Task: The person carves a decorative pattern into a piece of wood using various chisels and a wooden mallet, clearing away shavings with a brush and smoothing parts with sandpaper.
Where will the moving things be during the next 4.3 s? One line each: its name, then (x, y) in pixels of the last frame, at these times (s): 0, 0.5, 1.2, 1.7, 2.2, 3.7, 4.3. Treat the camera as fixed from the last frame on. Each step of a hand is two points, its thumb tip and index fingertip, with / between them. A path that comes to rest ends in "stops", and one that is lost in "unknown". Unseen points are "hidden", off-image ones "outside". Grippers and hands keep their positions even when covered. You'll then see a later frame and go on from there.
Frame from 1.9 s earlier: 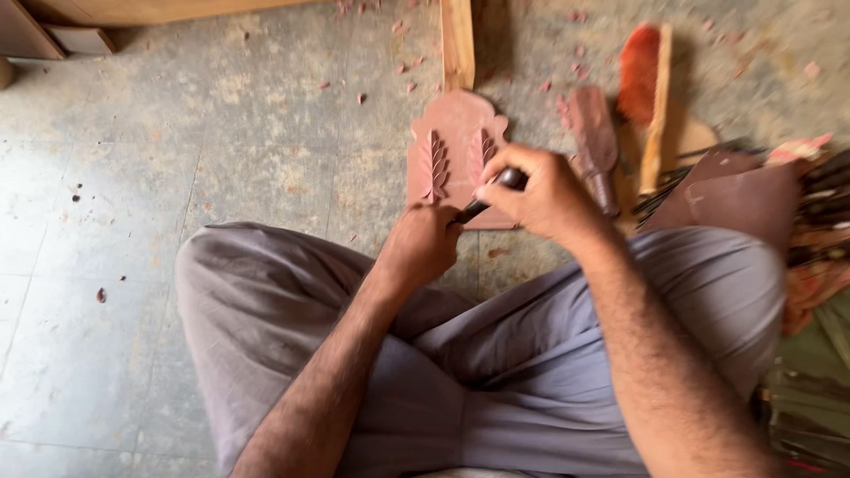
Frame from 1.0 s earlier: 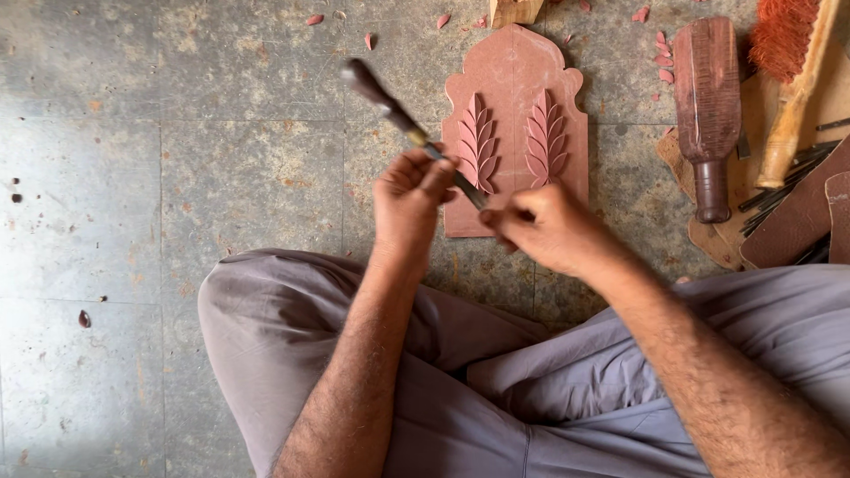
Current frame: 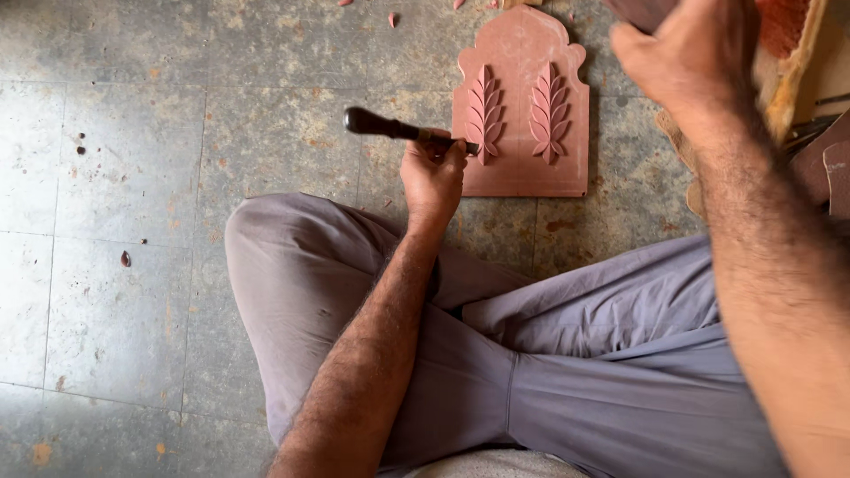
dark-handled chisel with brass ferrule: (414, 133) (421, 138) (435, 135) (440, 139) (437, 137) (433, 139) (455, 129)
flat wooden mallet: (651, 11) (537, 39) (442, 72) (468, 70) (472, 56) (526, 44) (507, 53)
left hand: (461, 144)/(449, 138) (458, 149)/(452, 141) (466, 146)/(463, 138) (468, 152)/(465, 145) (469, 150)/(468, 144) (470, 144)/(467, 143) (479, 145)/(473, 134)
right hand: (640, 34)/outside (568, 47)/(569, 40) (495, 41)/(454, 30) (499, 54)/(463, 24) (525, 62)/(502, 25) (563, 51)/(548, 9) (571, 47)/(545, 16)

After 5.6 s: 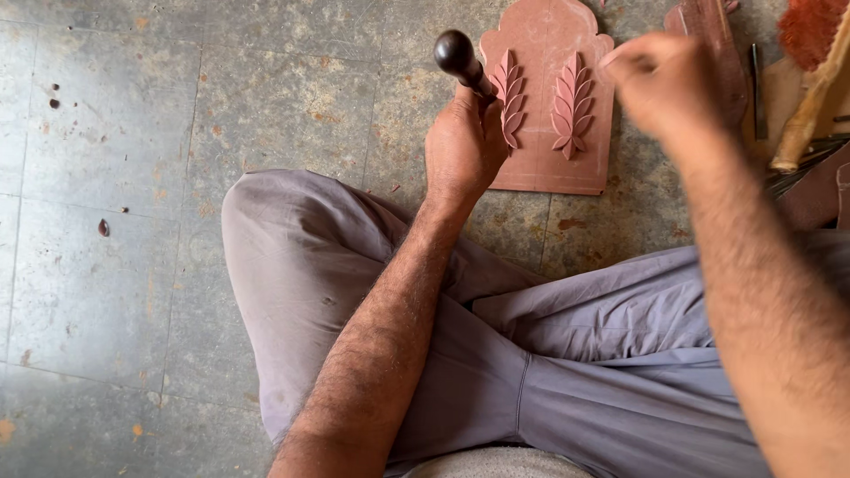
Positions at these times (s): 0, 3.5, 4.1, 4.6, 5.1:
dark-handled chisel with brass ferrule: (470, 72) (503, 101) (505, 100) (506, 102) (500, 111)
flat wooden mallet: (711, 46) (651, 37) (661, 28) (646, 33) (641, 45)
left hand: (493, 108)/(485, 94) (493, 136)/(503, 99) (493, 136)/(495, 113) stops
right hand: (614, 78)/(620, 72) (632, 50)/outside (635, 53)/outside (614, 61)/outside (612, 74)/outside

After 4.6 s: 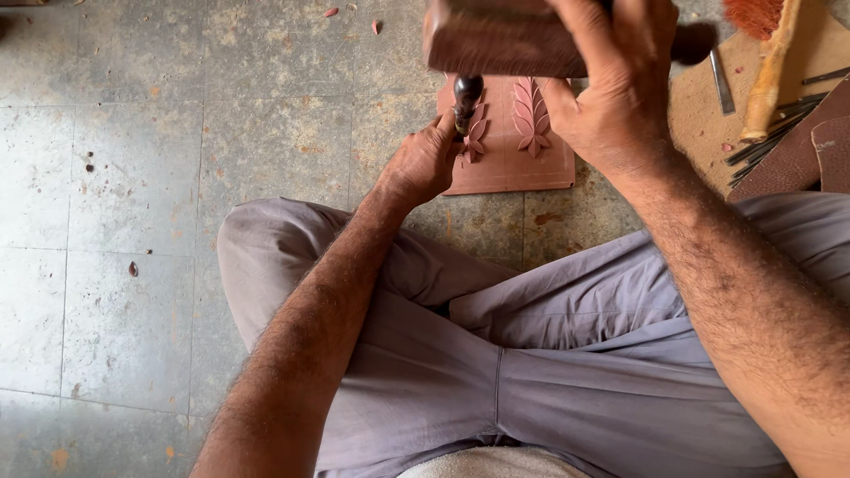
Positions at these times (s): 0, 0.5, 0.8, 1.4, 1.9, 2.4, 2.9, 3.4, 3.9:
dark-handled chisel with brass ferrule: (464, 112) (458, 120) (428, 112) (411, 76) (496, 84) (504, 92) (508, 101) (505, 106) (507, 121)
flat wooden mallet: (547, 37) (545, 48) (592, 24) (627, 26) (686, 26) (678, 45) (671, 47) (608, 63) (590, 75)
left hand: (456, 145)/(458, 127) (452, 146)/(458, 128) (438, 136)/(440, 122) (451, 119)/(445, 99) (472, 122)/(488, 115) (474, 126)/(489, 118) (481, 125)/(491, 123) (479, 126)/(491, 124) (477, 134)/(495, 126)
right hand: (542, 64)/outside (541, 76)/outside (561, 54)/outside (575, 39)/outside (635, 41)/(671, 1) (635, 68)/(679, 3) (625, 61)/(672, 10) (593, 84)/(651, 4) (593, 106)/(619, 31)

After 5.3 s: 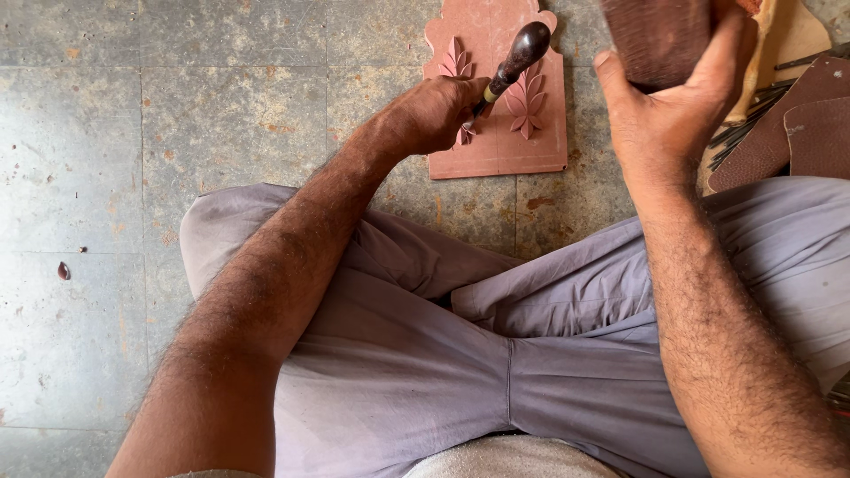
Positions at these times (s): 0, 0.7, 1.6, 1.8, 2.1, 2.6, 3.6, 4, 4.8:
dark-handled chisel with brass ferrule: (498, 84) (496, 86) (448, 99) (485, 178) (468, 182) (433, 190) (426, 152) (429, 152) (420, 146)
flat wooden mallet: (660, 42) (652, 41) (632, 67) (635, 106) stops
left hand: (468, 115)/(478, 114) (463, 114)/(475, 115) (446, 114)/(452, 114) (458, 128)/(469, 129) (439, 120)/(433, 114) (456, 145)/(447, 159) (453, 130)/(444, 149) (451, 129)/(443, 148) (453, 129)/(454, 140)
right hand: (610, 70)/(702, 4) (601, 68)/outside (604, 97)/(640, 74) (489, 146)/(490, 176) (456, 184)/(454, 174) (418, 192)/(447, 154) (418, 135)/(425, 134) (421, 136)/(426, 134) (424, 114)/(427, 123)

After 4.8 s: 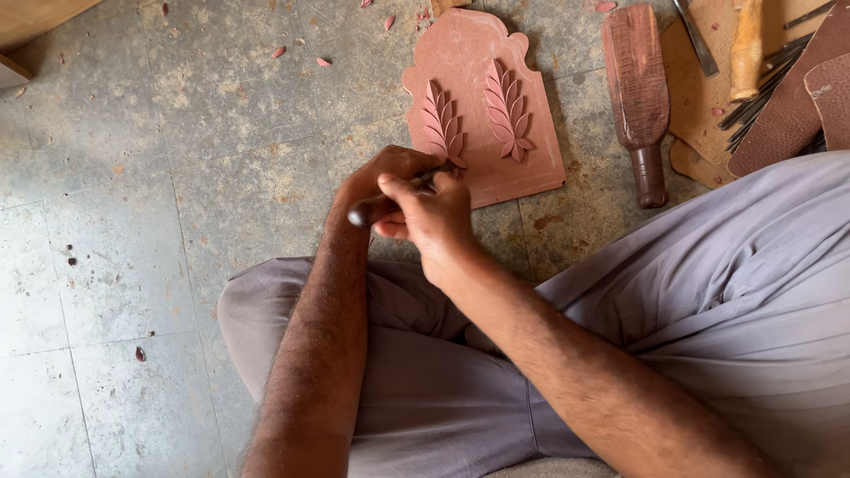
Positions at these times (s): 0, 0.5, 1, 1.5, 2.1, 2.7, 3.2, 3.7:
dark-handled chisel with brass ferrule: (398, 197) (532, 167) (484, 195) (416, 120) (389, 103) (430, 111) (442, 120) (446, 128)
flat wooden mallet: (639, 101) (639, 101) (639, 101) (639, 101) (614, 88) (585, 69) (583, 82) (558, 71)
left hand: (434, 165)/(439, 172) (429, 138)/(412, 143) (404, 146)/(420, 128) (435, 152)/(435, 153) (427, 154)/(419, 119) (434, 154)/(444, 146) (440, 157)/(450, 155) (442, 158)/(451, 153)
right hand: (385, 179)/(394, 182) (515, 173)/(530, 144) (479, 200)/(477, 181) (562, 98)/(576, 92) (593, 127)/(674, 71) (568, 108)/(616, 46) (573, 106)/(607, 34) (572, 85)/(571, 59)

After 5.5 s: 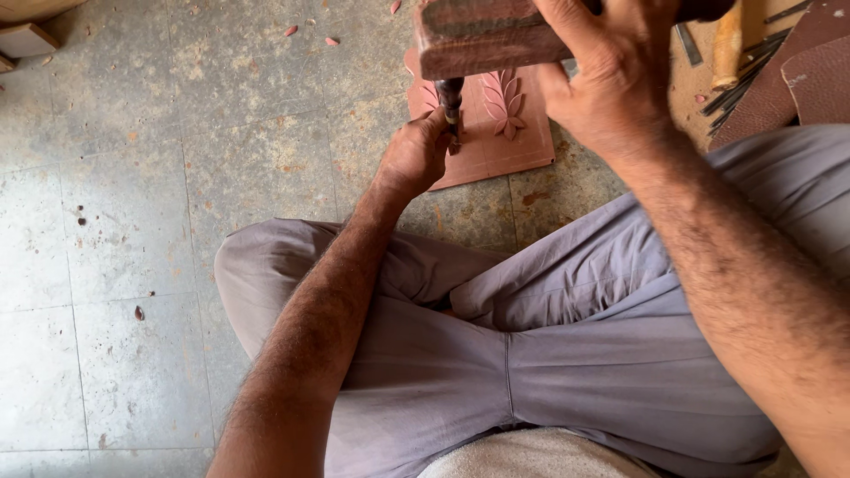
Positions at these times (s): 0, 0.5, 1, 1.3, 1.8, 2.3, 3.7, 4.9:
dark-handled chisel with brass ferrule: (452, 106) (441, 100) (438, 103) (440, 100) (448, 105) (458, 107) (260, 45) (500, 173)
flat wooden mallet: (538, 29) (543, 26) (548, 23) (535, 27) (519, 28) (518, 28) (635, 82) (635, 82)
left hand: (449, 135)/(458, 127) (448, 133)/(453, 113) (449, 133)/(456, 120) (449, 137)/(455, 116) (451, 140)/(455, 118) (453, 137)/(452, 117) (300, 56)/(289, 40) (436, 140)/(456, 126)

